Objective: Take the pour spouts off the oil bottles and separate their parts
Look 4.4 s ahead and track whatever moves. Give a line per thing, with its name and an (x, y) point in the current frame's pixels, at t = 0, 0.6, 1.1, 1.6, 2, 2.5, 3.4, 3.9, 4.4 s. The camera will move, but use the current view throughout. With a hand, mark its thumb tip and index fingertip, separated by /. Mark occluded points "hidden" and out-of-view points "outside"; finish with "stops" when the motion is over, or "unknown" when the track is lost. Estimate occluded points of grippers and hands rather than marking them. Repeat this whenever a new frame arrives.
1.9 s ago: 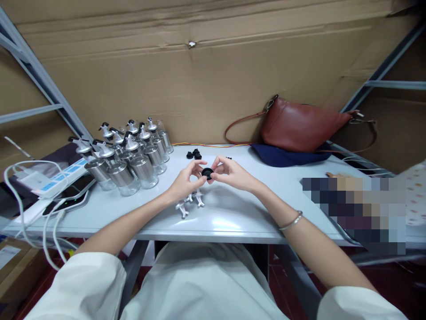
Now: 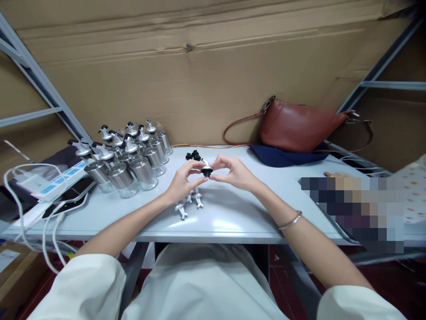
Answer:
black spout lever: (230, 160) (230, 160) (230, 162) (241, 165) (241, 166) (238, 168) (236, 168) (224, 168) (211, 162)
right hand: (210, 177)/(213, 171) (241, 168)/(231, 168) (241, 167)/(232, 165) (240, 168)/(245, 167) (246, 169)/(246, 166) (243, 170)/(242, 170) (240, 170)/(240, 170) (229, 169)/(228, 171) (215, 164)/(217, 167)

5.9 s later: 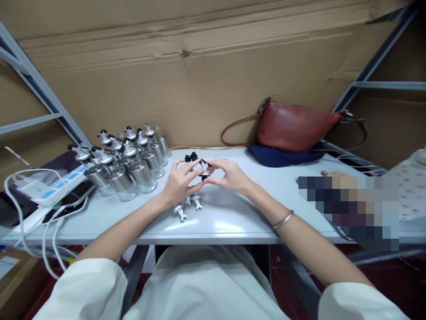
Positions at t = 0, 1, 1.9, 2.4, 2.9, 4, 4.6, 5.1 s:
silver pour spout with black stopper: (204, 174) (204, 173) (206, 168) (215, 157) (219, 152) (253, 134) (218, 150) (213, 157)
black spout lever: (206, 164) (202, 160) (201, 160) (210, 148) (216, 140) hidden (224, 135) (212, 146)
glass oil bottle with steel sleeve: (164, 145) (164, 145) (164, 145) (166, 147) (168, 147) (217, 178) (214, 185) (212, 186)
left hand: (203, 180)/(204, 173) (204, 180)/(203, 170) (201, 175)/(199, 168) (169, 128)/(169, 123) (169, 128)/(169, 126) (225, 165)/(225, 147) (231, 174)/(223, 171) (229, 174)/(223, 172)
right hand: (203, 182)/(203, 166) (206, 176)/(207, 171) (204, 178)/(202, 170) (211, 165)/(210, 159) (213, 161)/(214, 156) (228, 159)/(245, 129) (215, 170)/(211, 152) (214, 170)/(206, 162)

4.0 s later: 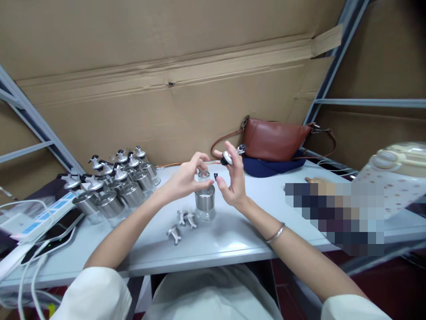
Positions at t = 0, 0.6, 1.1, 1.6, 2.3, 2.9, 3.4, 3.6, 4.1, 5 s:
silver pour spout with black stopper: (226, 159) (200, 174) (197, 180) (195, 174) (164, 140) (155, 144) (147, 147) stops
black spout lever: hidden (203, 161) (195, 170) (195, 166) (164, 134) (154, 138) (146, 141) stops
glass oil bottle with steel sleeve: (204, 197) (202, 205) (200, 206) (197, 202) (164, 159) (159, 167) (154, 164) stops
silver spout body: (190, 220) (190, 220) (190, 220) (190, 220) (190, 220) (190, 220) (190, 220) (190, 220) (198, 207) (194, 201)
silver spout body: (174, 235) (174, 235) (174, 235) (174, 235) (174, 235) (174, 235) (174, 235) (174, 235) (192, 211) (185, 208)
silver spout body: (181, 218) (181, 218) (181, 218) (181, 218) (181, 218) (181, 218) (181, 218) (181, 218) (194, 206) (187, 201)
left hand: (212, 182)/(211, 165) (219, 192)/(212, 188) (217, 191)/(212, 189) (215, 183)/(210, 178) (167, 149)/(162, 134) (160, 150)/(160, 140) (183, 182)/(184, 179) (184, 227)/(184, 207) (202, 212)/(200, 206) (193, 196)/(193, 195)
right hand: (215, 176)/(226, 149) (203, 189)/(197, 173) (202, 188)/(194, 181) (205, 188)/(194, 172) (217, 172)/(212, 156) (217, 169)/(213, 157) (206, 182)/(204, 181) (194, 212)/(194, 205) (203, 207)/(201, 208) (216, 182)/(211, 184)

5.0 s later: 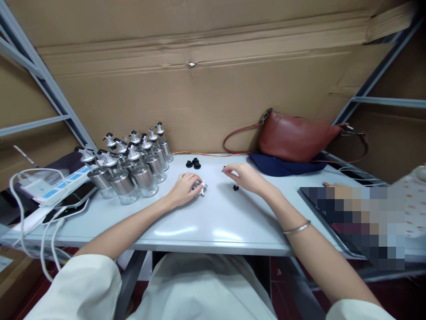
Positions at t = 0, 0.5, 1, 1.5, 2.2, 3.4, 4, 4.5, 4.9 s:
silver spout body: (202, 189) (202, 188) (202, 188) (202, 188) (200, 179) (223, 192) (217, 185) (218, 192) (219, 193)
small black spout cap: (235, 188) (235, 188) (235, 188) (235, 188) (235, 188) (235, 188) (236, 187) (224, 177) (224, 186)
left hand: (201, 184)/(201, 184) (197, 161)/(197, 164) (197, 159)/(197, 163) (193, 168)/(194, 172) (203, 180)/(204, 178) (228, 186)/(229, 195) (224, 182)/(224, 189) (222, 188)/(224, 196) (223, 189)/(224, 198)
right hand: (227, 173)/(221, 175) (233, 168)/(229, 170) (233, 167)/(228, 170) (231, 169)/(227, 171) (232, 168)/(228, 171) (225, 184)/(225, 186) (240, 187)/(239, 188) (226, 182)/(224, 179) (224, 189)/(228, 186)

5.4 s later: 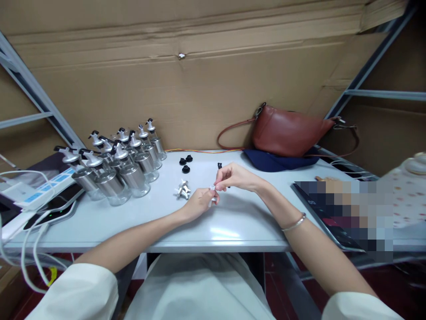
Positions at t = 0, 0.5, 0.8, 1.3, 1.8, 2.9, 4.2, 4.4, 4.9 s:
silver spout body: (214, 194) (212, 199) (212, 198) (210, 192) (212, 186) (209, 171) (210, 165) (212, 165) (209, 166)
black round stopper: (186, 169) (186, 169) (186, 169) (186, 169) (186, 169) (188, 173) (200, 168) (203, 167) (199, 167)
left hand: (218, 188)/(217, 203) (229, 208)/(216, 210) (228, 204)/(215, 208) (223, 194)/(214, 200) (220, 194)/(214, 186) (185, 170)/(187, 169) (199, 166)/(195, 165) (201, 170)/(198, 165) (204, 172)/(198, 166)
right hand: (215, 191)/(219, 188) (220, 200)/(209, 196) (217, 197)/(212, 195) (222, 159)/(218, 166) (210, 176)/(222, 186) (213, 166)/(214, 168) (218, 163)/(218, 163) (219, 161)/(218, 161) (215, 167)/(217, 165)

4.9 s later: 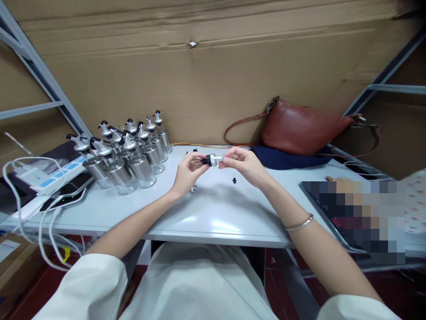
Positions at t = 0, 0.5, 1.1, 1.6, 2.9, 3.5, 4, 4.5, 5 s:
silver spout body: (216, 160) (219, 166) (219, 171) (221, 166) hidden (214, 180) (215, 185) (216, 185) (216, 180)
black round stopper: (207, 160) (211, 166) (212, 171) (216, 167) (214, 170) (214, 172) (215, 177) (215, 177) (215, 173)
left hand: (211, 166)/(205, 160) (213, 171)/(210, 166) (214, 175)/(212, 172) (214, 173)/(216, 167) (217, 172)/(209, 170) (217, 175)/(208, 172) (218, 183)/(208, 176) (214, 184)/(208, 177) (214, 177)/(213, 172)
right hand: (223, 160)/(225, 159) (219, 168)/(223, 166) (218, 172)/(222, 171) (218, 163)/(214, 162) (215, 174)/(215, 167) (215, 178)/(215, 171) (219, 184)/(220, 176) (218, 185)/(221, 177) (216, 179)/(222, 172)

